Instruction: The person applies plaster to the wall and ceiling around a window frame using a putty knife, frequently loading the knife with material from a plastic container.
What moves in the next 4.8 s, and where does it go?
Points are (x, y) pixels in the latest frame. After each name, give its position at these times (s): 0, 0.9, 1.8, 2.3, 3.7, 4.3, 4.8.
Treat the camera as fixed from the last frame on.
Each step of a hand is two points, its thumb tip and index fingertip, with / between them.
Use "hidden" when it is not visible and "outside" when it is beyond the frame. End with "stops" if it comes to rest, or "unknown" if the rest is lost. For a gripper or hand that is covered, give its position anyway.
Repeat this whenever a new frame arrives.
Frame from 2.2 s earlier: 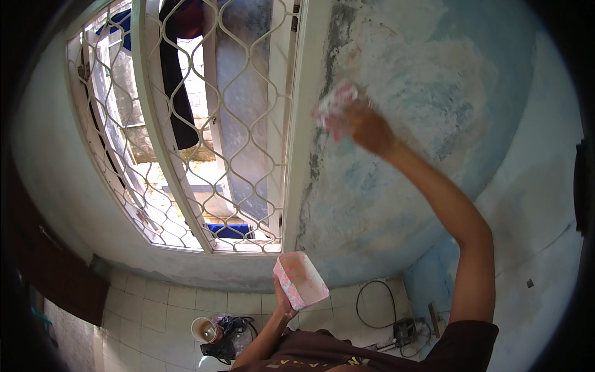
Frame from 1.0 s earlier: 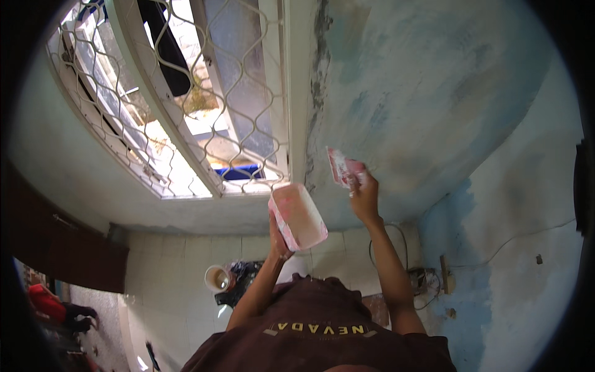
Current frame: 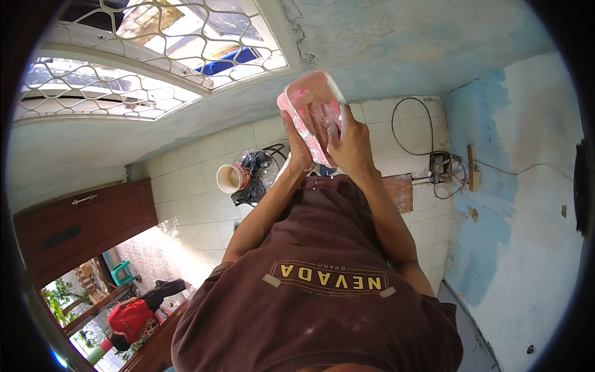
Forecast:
pink plastic plaster container: (311, 113) (322, 126) (288, 94) (273, 91) (273, 79) stops
red plastic putty knife: (324, 122) (335, 134) hidden hidden hidden hidden hidden
left hand: (281, 111)/(307, 94) (293, 109)/(322, 103) (251, 94)/(278, 77) (239, 93)/(266, 73) (234, 83)/(262, 61) stops
right hand: (333, 126)/(339, 101) (343, 129)/(342, 117) unknown

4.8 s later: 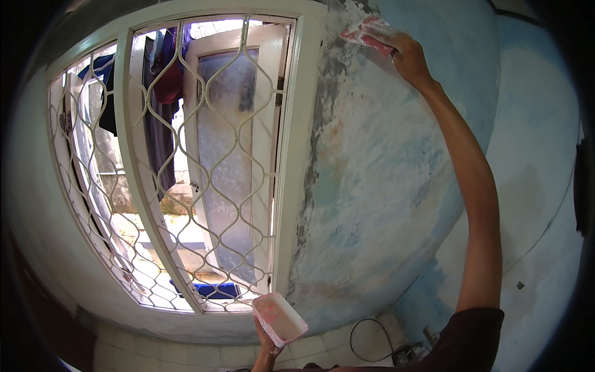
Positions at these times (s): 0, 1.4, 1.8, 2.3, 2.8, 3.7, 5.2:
red plastic putty knife: (368, 34) (381, 48) (348, 15) (372, 89) (333, 19) (342, 25) (347, 48)
left hand: (253, 316)/(272, 305) (252, 320)/(268, 309) (254, 318)/(269, 306) (254, 318)/(273, 308) (244, 318)/(259, 307) (247, 315)/(264, 303) (256, 307)/(275, 297)
right hand: (390, 46)/(366, 32) (386, 54)/(371, 40) (365, 27)/(349, 14) (381, 96)/(367, 82) (336, 47)/(334, 27) (361, 38)/(341, 23) (363, 55)/(347, 46)

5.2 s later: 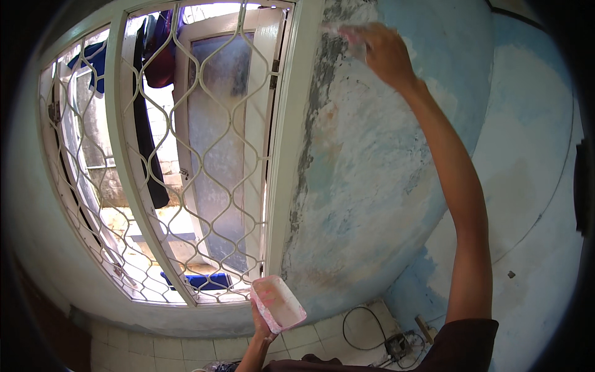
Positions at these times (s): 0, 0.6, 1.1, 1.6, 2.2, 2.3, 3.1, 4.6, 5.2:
pink plastic plaster container: (278, 303) (281, 311) (283, 317) (278, 318) (271, 322) (274, 321) (312, 321) (356, 292) (355, 287)
red plastic putty knife: (348, 34) (333, 174) (326, 48) (353, 112) (325, 131) (324, 154) (357, 309) (449, 145) (472, 142)
right hand: (363, 42)/(348, 32) (344, 184)/(326, 177) (344, 56)/(316, 53) (364, 117)/(351, 111) (337, 149)/(325, 132) (333, 171)/(322, 156) (367, 311)/(364, 307) (442, 161)/(448, 145) (472, 150)/(476, 142)

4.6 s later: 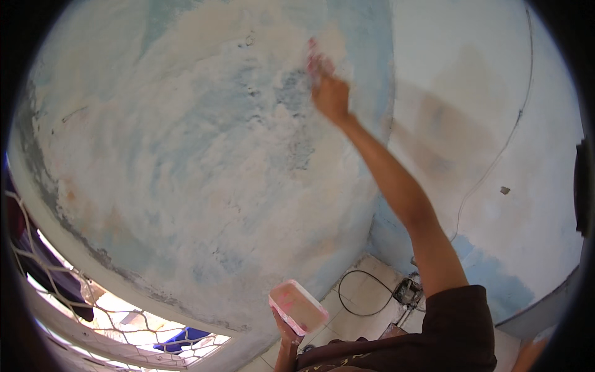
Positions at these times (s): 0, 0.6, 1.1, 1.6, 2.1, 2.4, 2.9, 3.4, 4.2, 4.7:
pink plastic plaster container: (298, 307) (295, 301) (308, 289) (311, 289) (328, 278) (333, 282) (329, 294) stops
red plastic putty knife: (317, 62) (357, 40) (346, 70) (310, 133) (310, 29) (336, 109) (252, 89) (287, 64) (286, 156) (341, 94)
left hand: (271, 309)/(287, 295) (270, 303)/(283, 289) (284, 294)/(296, 279) (287, 293)/(299, 278) (307, 284)/(314, 268) (311, 289)/(320, 274) (308, 304)/(313, 286) (306, 302)/(312, 284) (310, 301)/(317, 282) (311, 303)/(315, 285)
right hand: (318, 90)/(315, 63) (362, 50)/(364, 37) (345, 77)/(336, 60) (330, 132)/(315, 118) (323, 51)/(310, 30) (339, 108)/(329, 91) (272, 87)/(257, 77) (293, 80)/(283, 62) (291, 172)/(283, 156) (334, 119)/(334, 98)

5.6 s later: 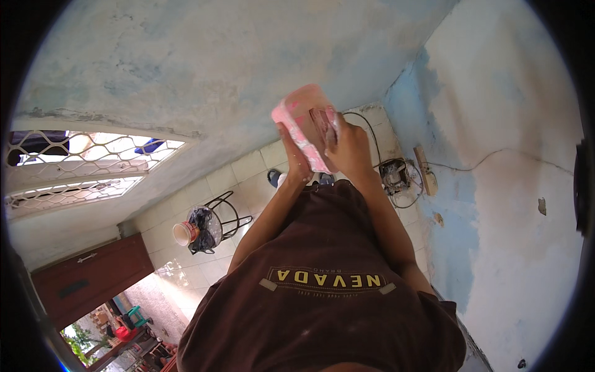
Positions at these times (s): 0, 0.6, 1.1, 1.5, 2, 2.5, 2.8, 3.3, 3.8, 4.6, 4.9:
pink plastic plaster container: (307, 126) (308, 132) (321, 132) (317, 130) (311, 125) (313, 130) (311, 129) (312, 131) (313, 133) (314, 153) (315, 166)
red plastic putty knife: (324, 125) (335, 117) (344, 114) (340, 114) (332, 122) (335, 117) (329, 116) (323, 126) (325, 135) (337, 161) (338, 169)
left hand: (275, 125)/(297, 109) (275, 128)/(301, 109) (286, 126)/(315, 112) (283, 129)/(310, 110) (279, 124)/(306, 107) (278, 126)/(305, 108) (279, 126)/(305, 107) (282, 128)/(308, 111) (285, 128)/(313, 113) (283, 135)/(315, 132) (289, 144)/(317, 143)
right hand: (328, 128)/(329, 115) (342, 120)/(347, 114) (347, 121)/(351, 115) (348, 121)/(351, 115) (338, 122)/(341, 119) (341, 125)/(344, 116) (337, 129)/(339, 115) (331, 130)/(337, 125) (332, 141)/(337, 120) (350, 162)/(351, 161) (349, 175)/(353, 168)

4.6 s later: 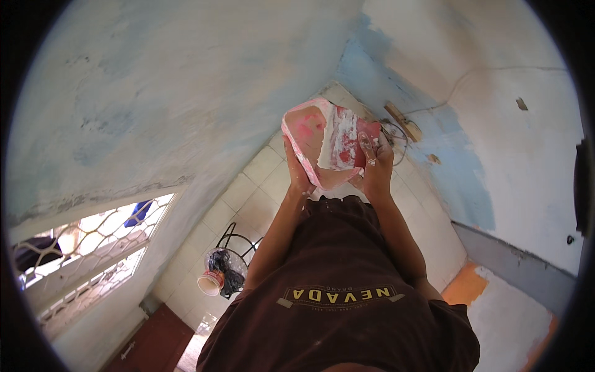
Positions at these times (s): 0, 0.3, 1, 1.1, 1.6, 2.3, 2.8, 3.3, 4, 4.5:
pink plastic plaster container: (317, 143) (321, 155) (302, 117) (302, 106) (314, 79) (293, 81) (290, 86) (299, 78) (315, 75) (315, 75)
red plastic putty knife: (348, 139) (351, 146) (356, 75) (343, 60) (353, 28) (329, 28) (341, 28) (352, 34) (345, 7) (341, 23)
left hand: (282, 137)/(307, 123) (290, 144)/(312, 133) (275, 109)/(292, 102) (277, 99)/(294, 93) (291, 73)/(303, 69) (270, 76)/(283, 70) (267, 80)/(282, 73) (277, 70)/(289, 65) (294, 66)/(305, 63) (296, 71)/(305, 67)
right hand: (361, 135)/(359, 134) (364, 147)/(363, 140) (360, 79)/(359, 77) (346, 60)/(345, 59) (355, 25)/(349, 30) (334, 20)/(332, 22) (338, 27)/(342, 26) (348, 36)/(351, 33) (357, 5)/(352, 5) (340, 21)/(339, 21)

